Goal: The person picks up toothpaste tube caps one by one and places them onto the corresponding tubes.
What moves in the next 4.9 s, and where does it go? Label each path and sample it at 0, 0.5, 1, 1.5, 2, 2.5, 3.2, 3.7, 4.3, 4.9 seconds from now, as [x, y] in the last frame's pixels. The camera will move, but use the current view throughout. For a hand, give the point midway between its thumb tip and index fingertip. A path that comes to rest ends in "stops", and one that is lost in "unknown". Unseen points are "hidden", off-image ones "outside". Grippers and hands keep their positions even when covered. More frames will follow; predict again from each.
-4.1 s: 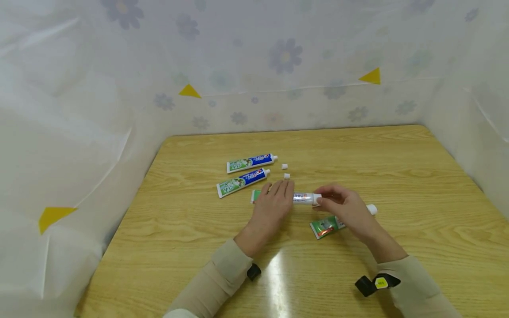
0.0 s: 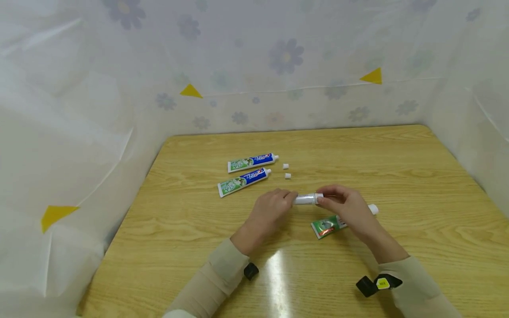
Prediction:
silver and green toothpaste tube: [286, 200] [287, 198] [288, 200] [289, 199] [290, 202] [294, 208] [293, 211] stops
left hand: [296, 198] [296, 196] [297, 197] [299, 195] [301, 199] [299, 209] [299, 214] [297, 215] [286, 199] [268, 183]
right hand: [319, 196] [320, 194] [323, 194] [325, 193] [325, 195] [325, 194] [324, 199] [327, 191] [328, 183] [314, 177]

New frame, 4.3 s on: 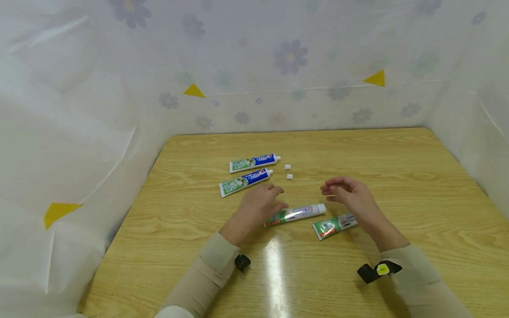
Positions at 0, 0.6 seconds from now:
left hand: [288, 200] [269, 184]
right hand: [330, 185] [316, 178]

